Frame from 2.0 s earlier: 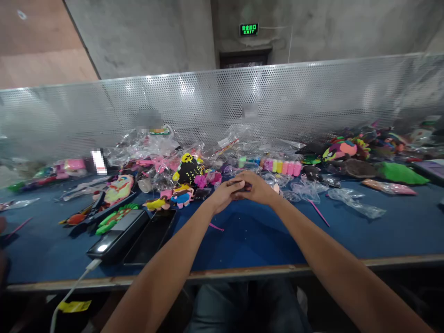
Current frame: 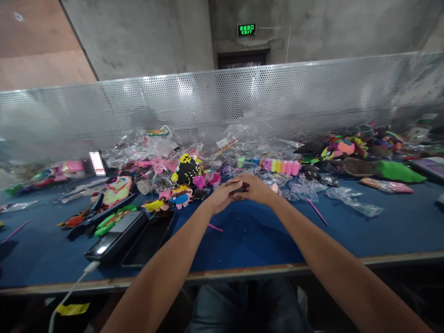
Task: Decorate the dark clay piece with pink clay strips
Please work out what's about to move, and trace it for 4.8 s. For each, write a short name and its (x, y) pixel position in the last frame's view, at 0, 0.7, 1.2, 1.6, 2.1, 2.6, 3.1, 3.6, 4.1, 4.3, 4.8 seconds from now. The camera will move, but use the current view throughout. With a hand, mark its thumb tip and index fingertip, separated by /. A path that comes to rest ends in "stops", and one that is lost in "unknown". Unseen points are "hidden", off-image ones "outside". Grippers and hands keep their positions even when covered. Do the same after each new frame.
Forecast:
dark clay piece: (241, 189) (241, 181) (241, 181) (240, 182) (240, 180) (238, 179) (241, 178) (239, 183) (246, 204) stops
left hand: (244, 183)/(246, 184) (236, 175)/(244, 179) (235, 174)/(243, 178) (233, 172)/(243, 178) (235, 176)/(244, 178) (235, 175)/(244, 177) (238, 175)/(244, 175) (248, 187)/(245, 179) (249, 214)/(253, 203) (246, 196)/(248, 196) (247, 203)/(251, 202)
right hand: (232, 195)/(228, 183) (234, 189)/(232, 178) (233, 188)/(233, 178) (232, 190)/(232, 180) (234, 187)/(232, 177) (234, 186)/(233, 173) (235, 184)/(233, 174) (263, 168)/(254, 164) (258, 173)/(250, 171) (258, 171)/(250, 169) (278, 179)/(273, 177)

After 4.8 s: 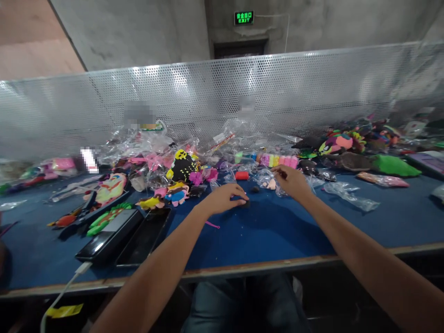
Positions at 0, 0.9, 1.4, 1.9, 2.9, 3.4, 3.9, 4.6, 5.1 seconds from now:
dark clay piece: (243, 203) (243, 203) (243, 203) (242, 203) (241, 203) (241, 203) (241, 202) (241, 202) (240, 186)
pink plastic sculpting knife: (213, 225) (202, 221) (257, 194) (247, 200) (252, 198) (248, 200) (249, 201) (252, 196) (260, 198)
left hand: (244, 200)/(248, 199) (206, 163)/(211, 163) (237, 190)/(241, 187) (241, 207)/(243, 199) (241, 210)/(242, 200) (243, 210)/(244, 202) (243, 209)/(243, 201) (244, 210)/(246, 195) (239, 182)/(245, 179)
right hand: (276, 175)/(270, 173) (216, 222)/(213, 220) (265, 195)/(256, 191) (259, 204)/(247, 199) (262, 203)/(250, 198) (257, 205)/(245, 200) (258, 206)/(246, 200) (265, 201)/(253, 196) (267, 200)/(264, 200)

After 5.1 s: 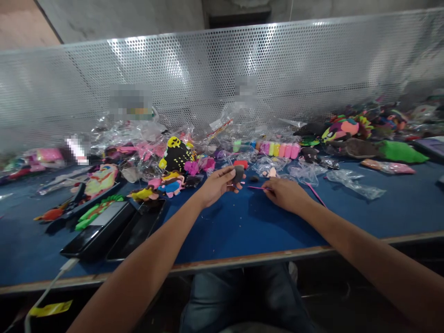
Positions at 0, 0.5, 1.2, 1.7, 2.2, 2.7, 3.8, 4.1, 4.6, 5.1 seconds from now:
dark clay piece: (237, 176) (234, 177) (235, 181) (244, 199) (244, 199) (242, 199) (241, 200) (244, 204) stops
pink plastic sculpting knife: (259, 188) (259, 191) (261, 185) (259, 183) (253, 195) (254, 195) (258, 188) (258, 198) (251, 204) (256, 196)
left hand: (237, 171)/(244, 168) (234, 168)/(242, 171) (237, 169)/(246, 175) (250, 208)/(251, 201) (248, 208)/(246, 200) (248, 208)/(249, 199) (241, 203)/(247, 200) (242, 195)/(245, 195) (245, 199)/(246, 201) (245, 200)/(247, 199)
right hand: (266, 190)/(263, 190) (265, 190)/(265, 191) (267, 185)/(265, 186) (263, 186)/(260, 184) (258, 198)/(247, 193) (263, 197)/(250, 194) (263, 190)/(257, 191) (261, 196)/(265, 203) (250, 198)/(264, 207) (255, 189)/(270, 199)

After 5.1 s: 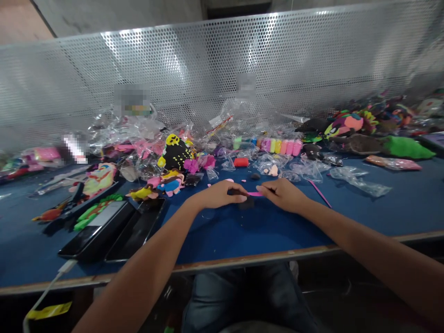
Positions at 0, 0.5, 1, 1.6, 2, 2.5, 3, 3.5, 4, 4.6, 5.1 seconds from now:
dark clay piece: (246, 203) (240, 197) (239, 193) (240, 196) (240, 197) (238, 196) (239, 195) (238, 191) (239, 192) stops
pink plastic sculpting knife: (257, 194) (258, 194) (258, 190) (253, 193) (251, 192) (249, 196) (252, 194) (255, 183) (249, 188) (248, 188) (245, 190)
left hand: (246, 199)/(248, 197) (239, 188)/(249, 190) (244, 204)/(246, 189) (245, 209)/(246, 189) (245, 209)/(245, 194) (246, 210)/(246, 195) (250, 209)/(249, 188) (244, 198)/(246, 189) (243, 201)/(244, 191) (237, 196)/(239, 194) (235, 179)/(236, 181)
right hand: (257, 187)/(272, 198) (262, 193)/(266, 199) (261, 189)/(266, 198) (255, 188)/(266, 199) (252, 188)/(262, 201) (250, 192)/(257, 203) (255, 187)/(262, 198) (257, 178)/(268, 190) (249, 182)/(258, 195) (248, 181)/(254, 194) (246, 183)/(253, 195)

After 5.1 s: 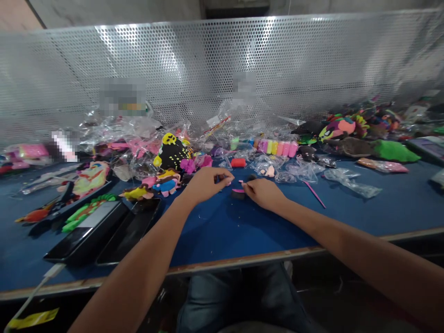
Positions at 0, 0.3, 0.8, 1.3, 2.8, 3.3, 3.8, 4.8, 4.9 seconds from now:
dark clay piece: (238, 194) (238, 194) (238, 194) (238, 194) (241, 180) (239, 180) (240, 181) (236, 200) (236, 200)
pink plastic sculpting knife: (242, 191) (242, 193) (242, 191) (244, 186) hidden hidden hidden (261, 191) (261, 191)
left hand: (232, 179)/(233, 181) (230, 177)/(230, 179) (231, 177)/(231, 180) (232, 180)/(232, 182) (244, 187)/(243, 177) (245, 185)/(245, 178) (244, 181)/(242, 181) (232, 191)/(240, 191) (230, 187)/(238, 187)
right hand: (243, 184)/(250, 195) (243, 186)/(250, 195) (243, 184)/(249, 192) (246, 179)/(252, 187) (246, 184)/(246, 179) (245, 186)/(244, 182) (245, 184)/(242, 183) (264, 172)/(258, 170) (256, 177)/(253, 171)

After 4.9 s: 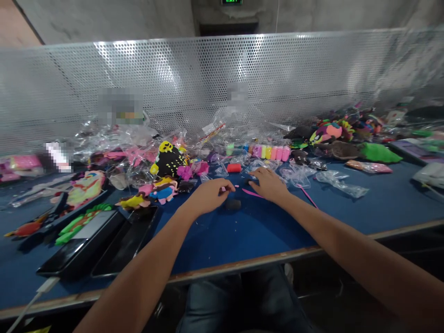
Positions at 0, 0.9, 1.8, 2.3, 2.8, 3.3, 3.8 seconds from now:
small black clay lump: (250, 182) (223, 174) (224, 174) hidden hidden hidden hidden
left hand: (226, 192)/(235, 192) (223, 170)/(226, 175) (223, 169)/(228, 172) (227, 165)/(232, 165) unknown
right hand: (252, 181)/(249, 176) (218, 179)/(213, 170) (219, 178)/(217, 170) (211, 165)/(203, 150) (195, 160)/(193, 132) (186, 170)/(186, 136) (181, 194)/(175, 161)

